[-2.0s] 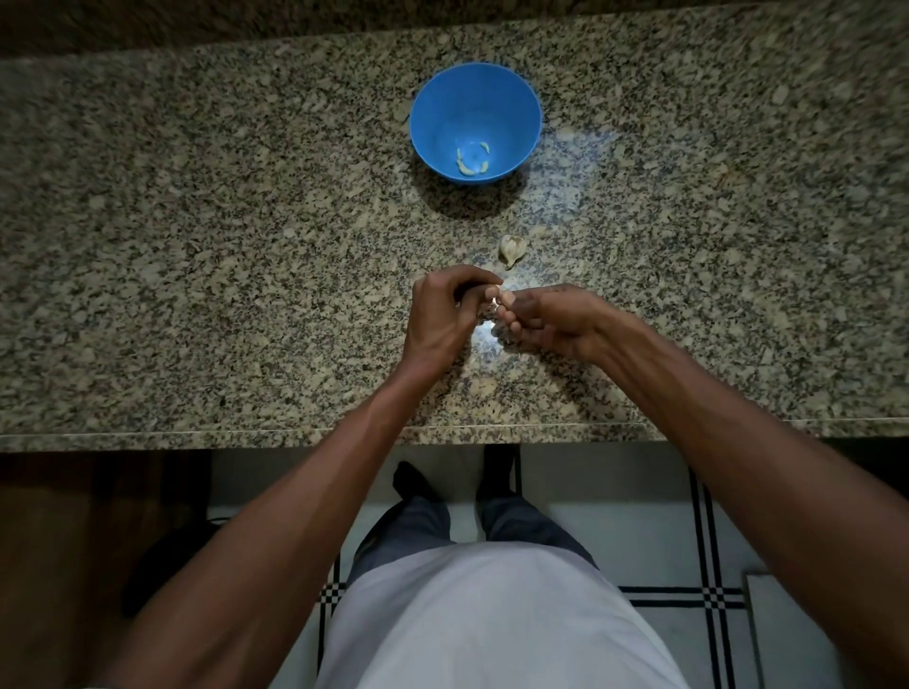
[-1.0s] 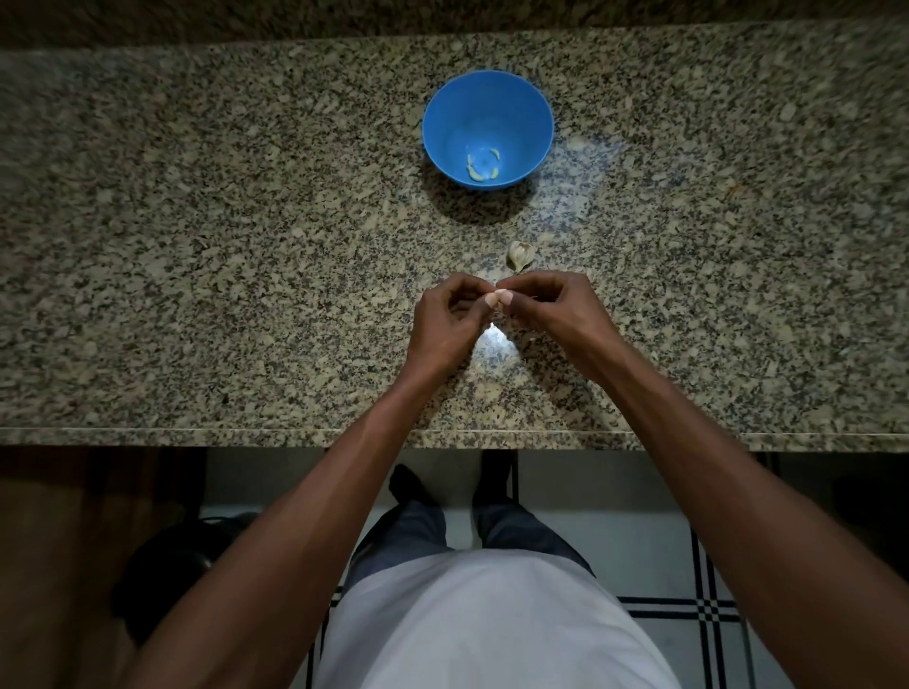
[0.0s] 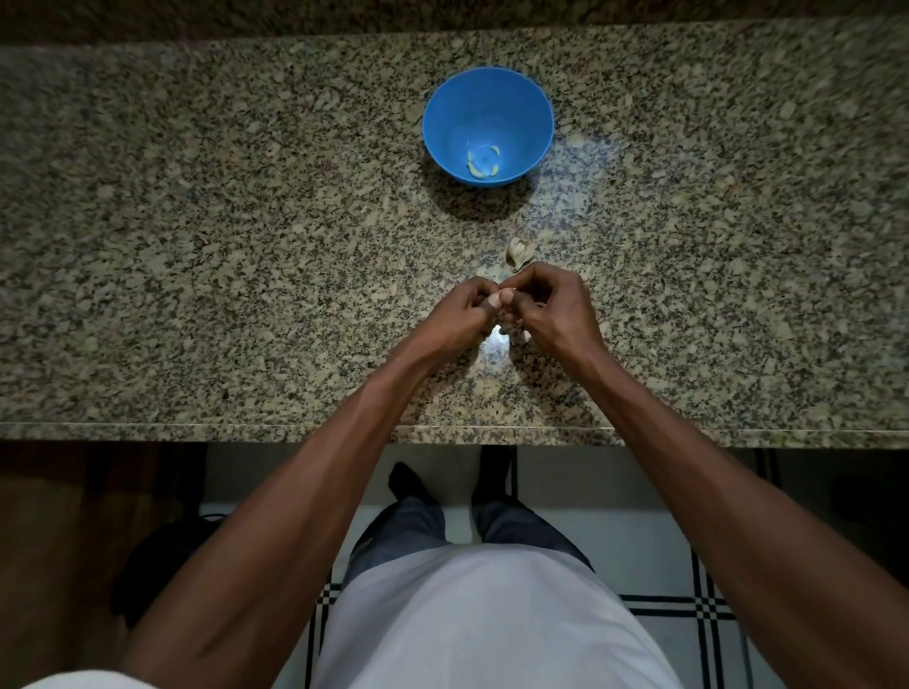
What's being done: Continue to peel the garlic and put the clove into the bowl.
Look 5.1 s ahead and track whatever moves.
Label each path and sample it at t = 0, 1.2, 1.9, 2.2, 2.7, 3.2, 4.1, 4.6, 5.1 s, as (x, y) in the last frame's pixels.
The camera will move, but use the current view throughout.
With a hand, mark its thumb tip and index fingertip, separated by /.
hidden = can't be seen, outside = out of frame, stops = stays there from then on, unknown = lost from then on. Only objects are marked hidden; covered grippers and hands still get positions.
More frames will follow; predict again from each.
small garlic clove: (501, 293) hidden hidden (506, 271) (496, 276) (496, 276) (498, 274) (504, 269) (514, 271)
left hand: (508, 291)/(504, 305) (478, 291)/(478, 277) (471, 285)/(480, 278) (491, 293)/(488, 278) (491, 284)/(486, 278) (490, 278)/(485, 275) (499, 276)/(489, 272) (506, 273)/(494, 272) (495, 293)/(480, 285)
right hand: (505, 292)/(508, 291) (520, 295)/(524, 310) (524, 295)/(524, 306) (509, 279)/(509, 270) (497, 286)/(500, 278) (498, 286)/(499, 279) (501, 278)/(499, 266) (505, 277)/(504, 267) (517, 279)/(511, 268)

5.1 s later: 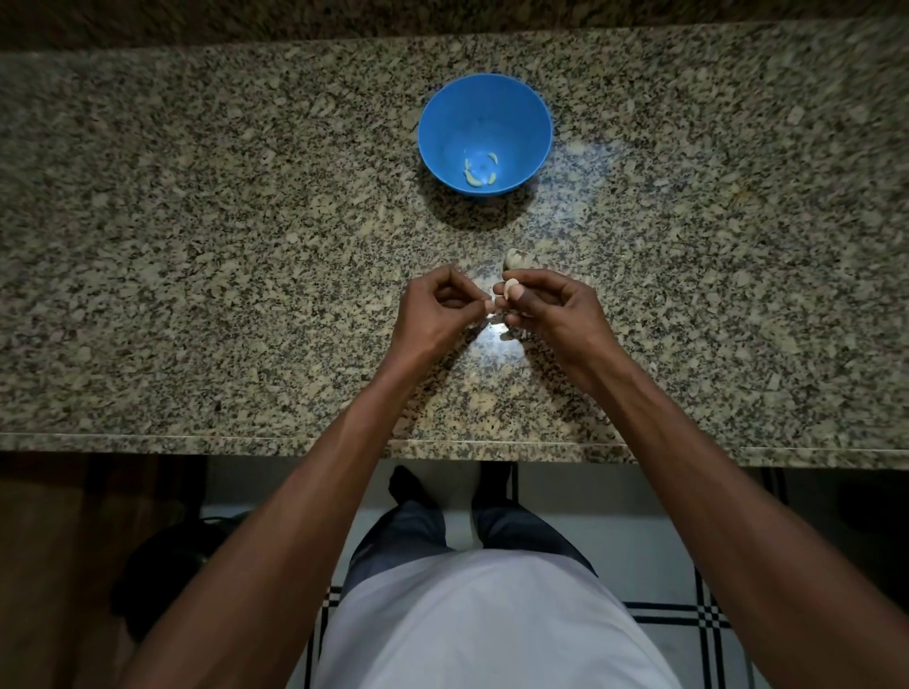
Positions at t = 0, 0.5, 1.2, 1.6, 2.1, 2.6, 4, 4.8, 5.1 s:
small garlic clove: (510, 284) (509, 282) (504, 284) (501, 284) (510, 285) (516, 285) (515, 291) (501, 300) (496, 308)
left hand: (490, 306)/(475, 298) (504, 286)/(500, 277) (500, 284)/(493, 280) (498, 283)/(494, 287) (508, 278)/(509, 288) (510, 286)/(504, 276) (491, 307)/(493, 296) (489, 298)/(492, 288) (480, 304)/(485, 298)
right hand: (512, 292)/(507, 281) (511, 289)/(512, 283) (509, 292)/(507, 285) (506, 292)/(504, 286) (513, 296)/(505, 283) (520, 293)/(517, 287) (522, 301)/(515, 287) (502, 308)/(501, 300) (502, 316)/(492, 318)

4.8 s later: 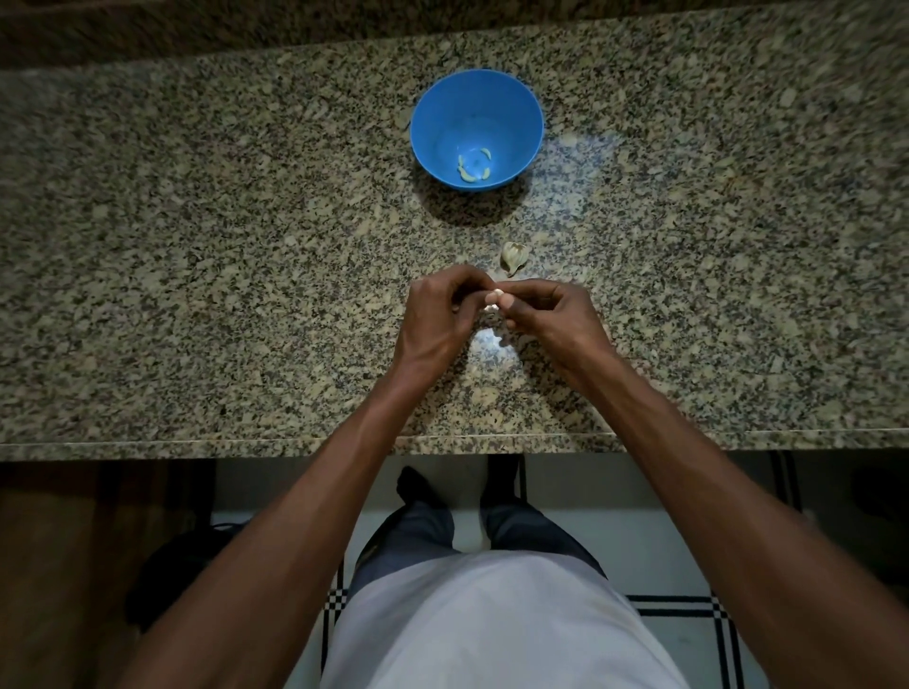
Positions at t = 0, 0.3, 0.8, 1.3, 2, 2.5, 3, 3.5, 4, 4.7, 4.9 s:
left hand: (487, 292)/(489, 282) (478, 297)/(483, 291) (472, 299)/(479, 305) (486, 265)/(492, 290) (490, 271)/(496, 297) (495, 265)/(488, 298) (497, 291)/(486, 305) (493, 269)/(503, 311) (503, 273)/(506, 318) (509, 282)/(504, 280) (507, 286)/(502, 286)
right hand: (500, 300)/(499, 293) (501, 309)/(491, 312) (496, 296)/(489, 306) (500, 279)/(502, 279) (516, 276)/(512, 274) (521, 277)/(517, 273) (526, 296)/(507, 289) (499, 295)/(504, 285) (510, 301)/(514, 288) (510, 284)/(522, 279) (504, 289)/(523, 275)

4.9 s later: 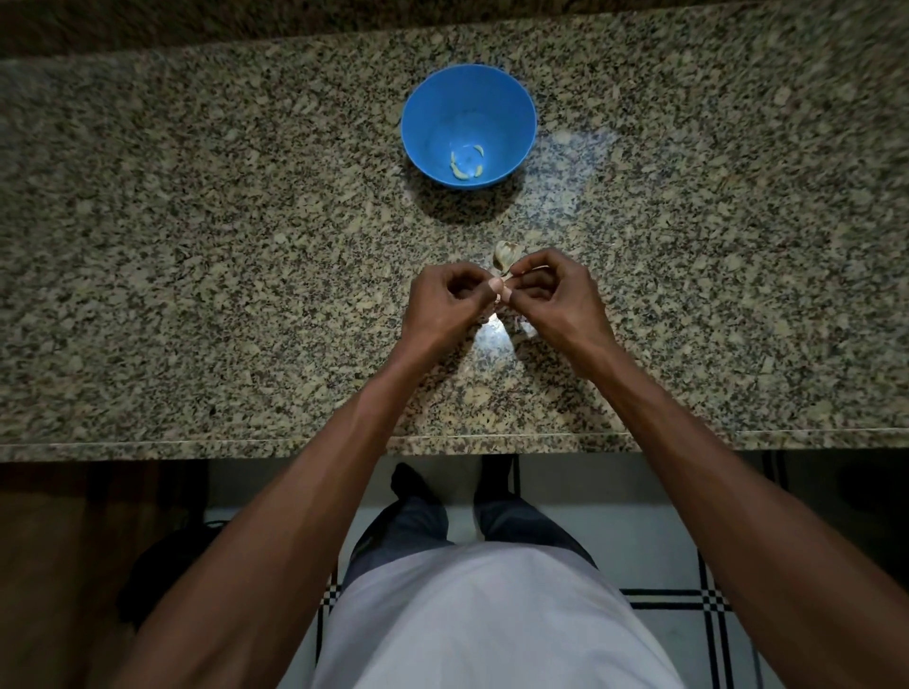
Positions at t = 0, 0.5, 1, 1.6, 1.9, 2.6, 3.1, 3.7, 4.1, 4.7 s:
left hand: (499, 285)/(494, 286) (487, 289)/(494, 293) (489, 282)/(500, 288) (493, 278)/(471, 260) (496, 288)/(461, 267) (497, 273)/(465, 257) (480, 279)/(483, 267) (490, 304)/(497, 295) (487, 304)/(500, 297) (490, 292)/(494, 280)
right hand: (496, 289)/(515, 274) (500, 292)/(503, 278) (505, 286)/(502, 275) (499, 280)/(502, 271) (506, 287)/(504, 279) (501, 288)/(502, 276) (503, 280)/(505, 282) (511, 289)/(509, 284) (508, 291)/(507, 286) (511, 295)/(502, 302)

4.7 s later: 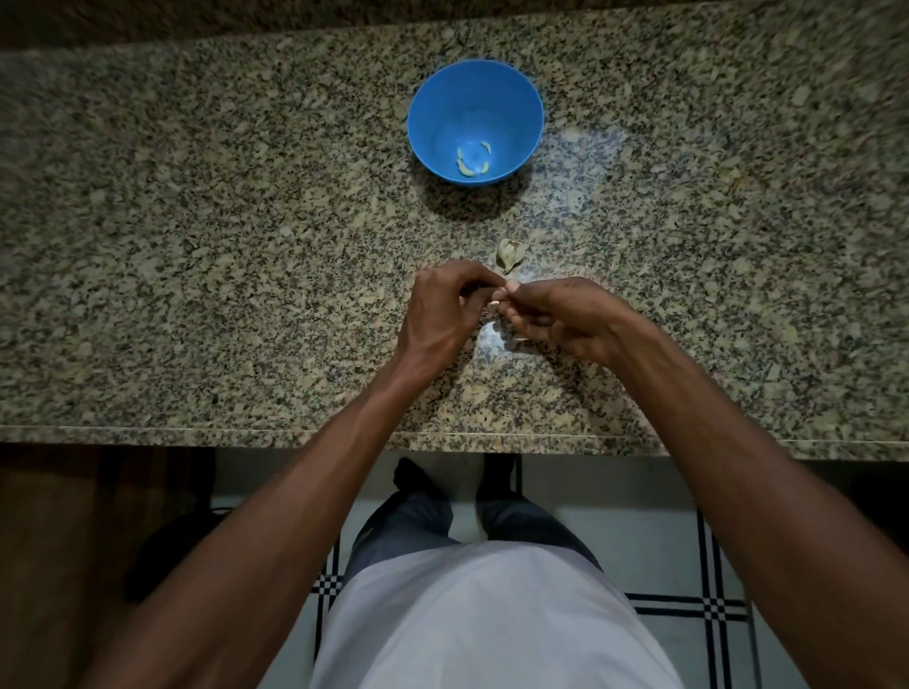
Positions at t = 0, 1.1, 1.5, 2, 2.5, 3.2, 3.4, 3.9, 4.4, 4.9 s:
small garlic clove: (508, 283) (508, 281) (503, 282) (504, 270) (512, 278) (507, 271) (508, 273) (502, 277) (504, 272) (543, 241)
left hand: (491, 290)/(495, 278) (507, 290)/(497, 288) (480, 280)/(490, 278) (496, 274)/(492, 272) (486, 290)/(492, 273) (506, 272)/(501, 266) (495, 274)/(498, 275) (498, 281)/(493, 287) (489, 264)/(494, 273) (470, 276)/(473, 269)
right hand: (511, 293)/(503, 300) (521, 286)/(513, 282) (505, 290)/(505, 297) (512, 279)/(508, 274) (521, 285)/(522, 281) (505, 280)/(513, 275) (505, 279)/(513, 276) (513, 287)/(510, 271) (504, 284)/(513, 270) (562, 238)/(561, 228)

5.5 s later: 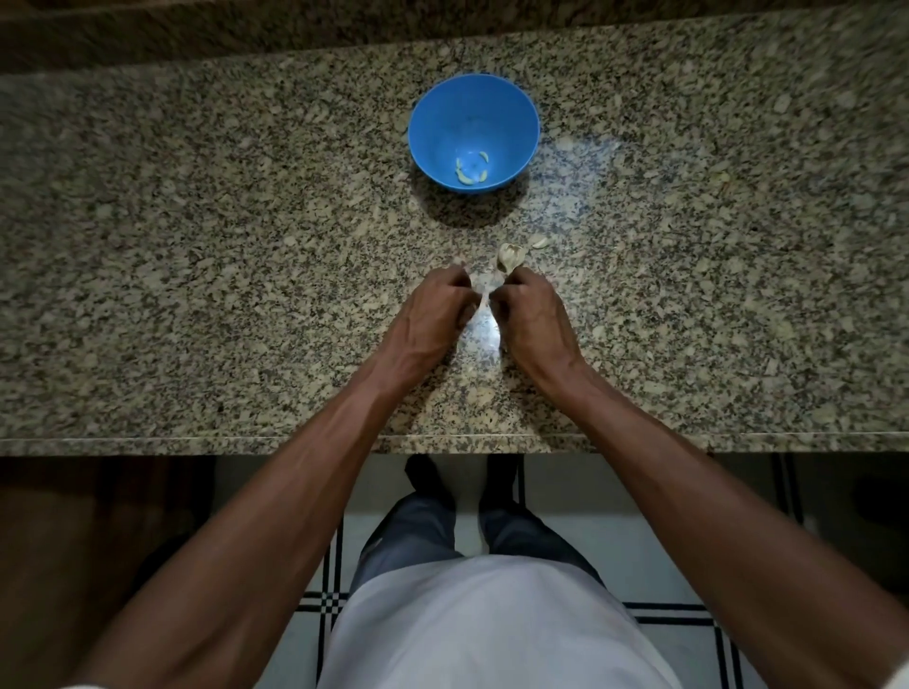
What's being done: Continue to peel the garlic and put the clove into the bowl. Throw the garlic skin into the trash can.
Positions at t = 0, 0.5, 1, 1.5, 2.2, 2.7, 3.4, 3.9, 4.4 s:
bits of garlic skin: (516, 294) (526, 293) hidden hidden (404, 325) (41, 580) outside (105, 660) hidden
bits of garlic skin: (469, 293) (461, 305) hidden hidden (340, 348) (40, 621) outside (131, 681) hidden
left hand: (465, 305)/(468, 305) (453, 307)/(453, 307) (468, 312)/(470, 326) (482, 307)/(485, 298) (338, 349)/(344, 346) (43, 636)/(51, 619) outside (134, 688)/(143, 681) (171, 636)/(185, 628)
right hand: (503, 297)/(501, 315) (532, 293)/(529, 292) (504, 336)/(511, 342) (520, 333)/(513, 338) (410, 328)/(404, 322) (55, 582)/(41, 580) outside (111, 665)/(107, 659) (193, 614)/(189, 607)

